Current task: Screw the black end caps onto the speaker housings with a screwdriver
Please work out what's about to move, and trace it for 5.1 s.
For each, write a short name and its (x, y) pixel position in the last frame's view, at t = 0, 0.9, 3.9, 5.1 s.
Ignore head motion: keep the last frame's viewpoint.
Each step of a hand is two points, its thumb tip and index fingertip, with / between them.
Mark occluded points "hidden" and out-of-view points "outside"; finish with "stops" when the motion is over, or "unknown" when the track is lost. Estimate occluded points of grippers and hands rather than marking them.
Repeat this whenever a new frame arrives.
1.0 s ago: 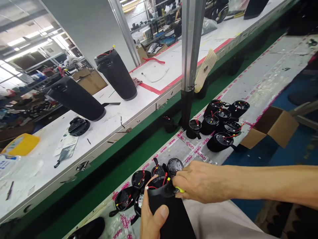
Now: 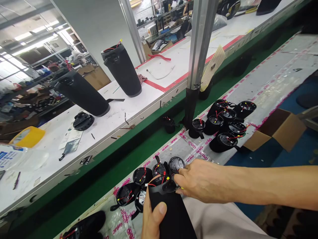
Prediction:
yellow and black screwdriver: (181, 188) (177, 182) hidden (180, 185)
black speaker housing with wires: (170, 211) (168, 209) (123, 223) (114, 221)
black speaker housing with wires: (169, 125) (169, 125) hidden (142, 205)
left hand: (159, 200)/(156, 177) (149, 199)/(162, 185) (125, 227)/(105, 234) (163, 202)/(155, 176)

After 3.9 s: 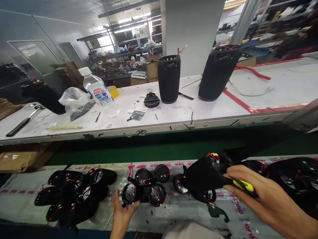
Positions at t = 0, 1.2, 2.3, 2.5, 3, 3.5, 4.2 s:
yellow and black screwdriver: hidden (225, 216) (224, 220) (224, 220) (224, 225) (221, 218) (223, 219)
black speaker housing with wires: (131, 194) (141, 192) stops
black speaker housing with wires: hidden (214, 218) (213, 220) (213, 220) (214, 222) (211, 224) (214, 225)
left hand: (134, 199)/(116, 190) (211, 218)/(192, 183) (211, 222)/(189, 184) (211, 222)/(188, 184) (212, 226)/(188, 185) (205, 217)/(185, 185) (215, 222)/(189, 183)

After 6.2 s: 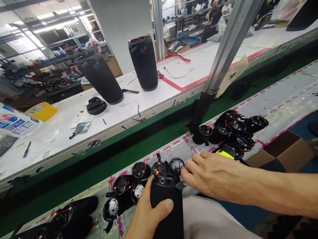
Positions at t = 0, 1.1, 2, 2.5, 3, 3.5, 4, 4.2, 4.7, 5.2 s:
yellow and black screwdriver: (224, 155) (184, 180) (182, 188) (187, 181) (181, 187) (182, 189) (180, 183) (180, 185) (178, 187) (179, 188)
left hand: (172, 198)/(164, 171) (157, 184)/(156, 171) (169, 196)/(161, 173) (170, 197)/(160, 175) (174, 196)/(155, 169) (174, 197)/(155, 170) (164, 189)/(155, 171) (161, 191)/(160, 170) (166, 191)/(153, 172) (168, 193)/(153, 173)
right hand: (195, 175)/(191, 175) (187, 182)/(184, 183) (184, 188)/(183, 189) (183, 184)/(183, 183) (180, 188)/(184, 188) (185, 188)/(185, 190) (181, 188)/(184, 189) (177, 187)/(180, 185) (175, 191)/(180, 189) (181, 189)/(181, 191)

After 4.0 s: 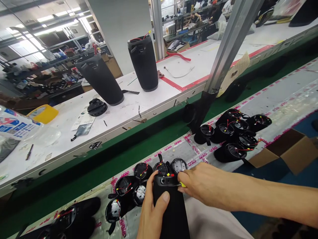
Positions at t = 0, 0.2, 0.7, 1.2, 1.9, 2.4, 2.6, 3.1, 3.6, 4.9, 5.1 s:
yellow and black screwdriver: (182, 185) (183, 187) (180, 189) (182, 189) (178, 188) (187, 179) (179, 186) (179, 191) (178, 191) (180, 181) (176, 191)
black speaker housing with wires: (170, 206) (171, 205) (166, 207) (167, 209) (167, 209) (166, 206) (164, 207) (164, 209) stops
left hand: (166, 190)/(157, 172) (163, 192)/(161, 171) (169, 193)/(155, 173) (170, 195)/(155, 174) (171, 192)/(156, 174) (162, 189)/(157, 173) (164, 190)/(153, 174) (168, 192)/(152, 175) (169, 194)/(152, 176) (154, 189)/(150, 174) (154, 194)/(148, 176)
right hand: (184, 189)/(187, 190) (179, 189)/(183, 186) (178, 192)/(183, 190) (184, 190)/(184, 192) (184, 191)/(183, 192) (179, 182)/(181, 182) (175, 189)/(182, 185) (176, 193)/(180, 189) (187, 188)/(186, 194) (180, 185)/(180, 188) (179, 196)/(180, 198)

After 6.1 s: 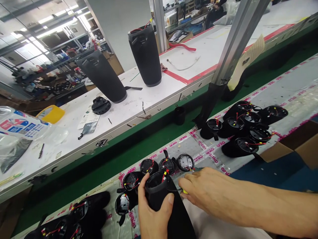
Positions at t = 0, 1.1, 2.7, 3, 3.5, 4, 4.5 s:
yellow and black screwdriver: (183, 191) (179, 192) (186, 193) (178, 196) (212, 160) (220, 161) (185, 184)
left hand: (167, 190)/(148, 175) (164, 188)/(144, 179) (147, 189)/(147, 177) (160, 194)/(146, 177) (166, 195)/(149, 174) (172, 191)/(153, 173) (172, 195)/(157, 168)
right hand: (189, 194)/(196, 202) (180, 194)/(185, 200) (185, 196)/(189, 202) (179, 195)/(179, 197) (191, 180)/(180, 181) (195, 181)/(188, 183) (181, 186)/(184, 181)

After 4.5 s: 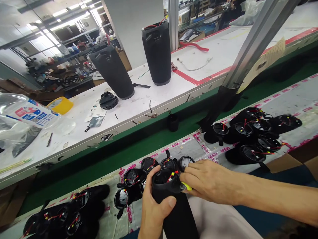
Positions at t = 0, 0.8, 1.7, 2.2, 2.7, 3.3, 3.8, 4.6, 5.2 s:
yellow and black screwdriver: (187, 186) (189, 181) (178, 144) (169, 127) (191, 139) (196, 165) (192, 181) (196, 184) (193, 183)
black speaker housing with wires: (174, 204) (160, 211) (145, 215) (142, 212) (139, 209) stops
black speaker housing with wires: (173, 123) (173, 123) (173, 123) (155, 128) (156, 141) hidden hidden hidden hidden
left hand: (174, 195)/(160, 167) (146, 195)/(138, 179) (146, 211)/(133, 209) unknown
right hand: (183, 187)/(186, 183) (186, 182)/(185, 184) (174, 145)/(177, 145) (167, 133)/(168, 128) (186, 142)/(183, 138) (194, 175)/(185, 163) (197, 179)/(192, 180) (194, 188)/(199, 183) (190, 189)/(197, 186)

